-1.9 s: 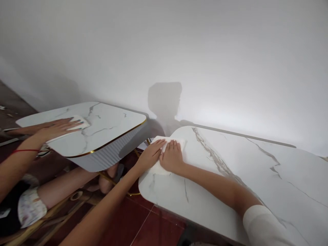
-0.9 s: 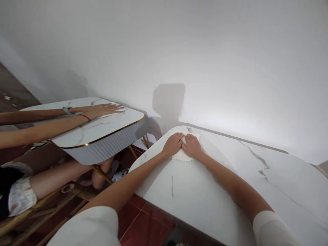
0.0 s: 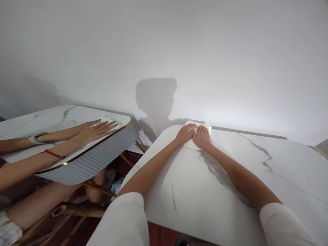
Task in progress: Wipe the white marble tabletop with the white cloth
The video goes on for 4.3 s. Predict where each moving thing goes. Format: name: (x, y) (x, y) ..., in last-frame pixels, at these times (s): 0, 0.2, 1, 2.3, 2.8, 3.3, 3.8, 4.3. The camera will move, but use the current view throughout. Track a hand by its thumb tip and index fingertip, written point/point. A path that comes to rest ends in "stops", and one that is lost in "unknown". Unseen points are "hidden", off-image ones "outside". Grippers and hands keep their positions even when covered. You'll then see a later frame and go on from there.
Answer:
white cloth with scalloped edge: (196, 135) (192, 146) (190, 193) (210, 135) (197, 169) (203, 206) (214, 165) (209, 135)
left hand: (193, 130)/(198, 127) (189, 139)/(194, 134) (188, 183)/(191, 168) (208, 130)/(211, 128) (195, 160)/(199, 151) (198, 194)/(200, 177) (211, 159)/(213, 151) (208, 131)/(211, 127)
right hand: (195, 133)/(198, 126) (189, 143)/(194, 134) (191, 191)/(190, 171) (209, 133)/(209, 127) (197, 166)/(199, 153) (203, 203)/(201, 181) (216, 164)/(213, 151) (210, 134)/(210, 127)

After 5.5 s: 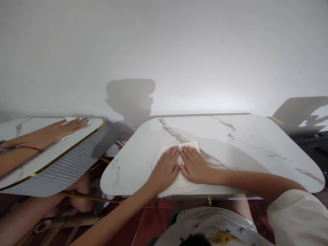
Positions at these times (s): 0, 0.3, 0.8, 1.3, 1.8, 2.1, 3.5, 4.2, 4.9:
white cloth with scalloped edge: (180, 167) (197, 171) (195, 130) (207, 119) (206, 134) (199, 160) (219, 121) (222, 175) (224, 129)
left hand: (178, 163)/(181, 149) (194, 165)/(195, 150) (195, 127)/(196, 121) (206, 116)/(208, 113) (205, 131)/(208, 124) (197, 156)/(200, 144) (219, 117)/(220, 115) (221, 172)/(222, 152) (224, 125)/(225, 121)
right hand: (181, 165)/(181, 150) (198, 167)/(193, 153) (196, 129)/(194, 122) (208, 118)/(206, 113) (207, 133)/(207, 125) (200, 159)/(199, 145) (220, 119)/(218, 114) (228, 172)/(220, 154) (225, 127)/(224, 121)

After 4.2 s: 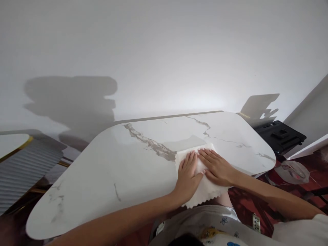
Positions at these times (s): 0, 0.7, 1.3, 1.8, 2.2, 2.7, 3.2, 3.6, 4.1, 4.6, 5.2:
white cloth with scalloped edge: (199, 174) (200, 128) (206, 119) (213, 142) (230, 164) (225, 131) (212, 117) (225, 125) (250, 151) (244, 127) (213, 117)
left hand: (199, 171)/(198, 152) (200, 125)/(201, 120) (207, 116)/(207, 112) (213, 139)/(213, 130) (233, 160)/(227, 146) (226, 127)/(226, 122) (214, 114)/(215, 112) (229, 124)/(228, 119) (255, 149)/(252, 138) (246, 125)/(246, 119) (214, 115)/(214, 113)
right hand: (205, 170)/(196, 154) (201, 126)/(199, 120) (208, 117)/(206, 112) (215, 139)/(212, 130) (234, 160)/(228, 147) (226, 129)/(223, 123) (214, 115)/(212, 110) (228, 124)/(225, 118) (255, 148)/(249, 138) (247, 125)/(242, 119) (215, 114)/(213, 112)

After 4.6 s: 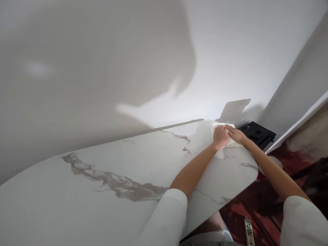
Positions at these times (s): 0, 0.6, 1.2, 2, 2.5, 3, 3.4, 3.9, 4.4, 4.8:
white cloth with scalloped edge: (225, 135) (193, 128) (111, 152) outside outside (68, 182) (87, 156) (113, 155) (70, 236) outside
left hand: (227, 133)/(226, 126) (194, 126)/(194, 122) (106, 151)/(111, 140) outside outside (53, 182)/(65, 166) (80, 153)/(86, 144) (107, 154)/(113, 143) (61, 235)/(73, 205) outside/(94, 224)
right hand: (228, 132)/(223, 126) (196, 124)/(193, 121) (111, 152)/(113, 141) outside outside (58, 179)/(66, 168) (84, 152)/(87, 147) (111, 153)/(115, 142) (66, 236)/(79, 202) outside/(98, 223)

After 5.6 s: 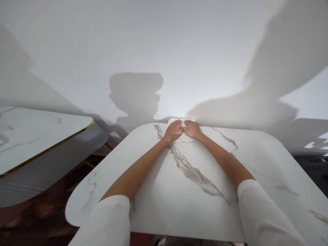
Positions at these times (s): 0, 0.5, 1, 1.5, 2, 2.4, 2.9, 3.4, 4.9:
white cloth with scalloped edge: (182, 130) (195, 136) (174, 172) (188, 198) (192, 144) (195, 132) (207, 135) (203, 166) (212, 131)
left hand: (181, 127)/(184, 123) (193, 134)/(197, 127) (172, 167)/(177, 153) (186, 190)/(189, 171) (191, 141)/(194, 134) (195, 130)/(197, 125) (206, 133)/(208, 127) (203, 162)/(206, 150) (212, 128)/(214, 127)
right hand: (184, 127)/(184, 124) (196, 135)/(198, 128) (174, 170)/(178, 155) (190, 194)/(190, 173) (194, 143)/(194, 136) (197, 130)/(196, 126) (210, 134)/(209, 128) (207, 165)/(207, 152) (215, 129)/(212, 124)

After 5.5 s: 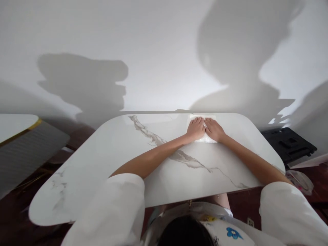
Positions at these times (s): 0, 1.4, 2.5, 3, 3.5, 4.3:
white cloth with scalloped edge: (204, 128) (201, 125) (212, 153) (229, 173) (221, 138) (219, 120)
left hand: (203, 125)/(204, 119) (200, 121)/(199, 116) (210, 149)/(211, 138) (230, 169)/(225, 151) (222, 133)/(221, 125) (221, 118)/(220, 113)
right hand: (206, 128)/(203, 120) (204, 123)/(201, 118) (214, 151)/(212, 140) (232, 170)/(226, 154) (222, 134)/(219, 126) (223, 119)/(220, 113)

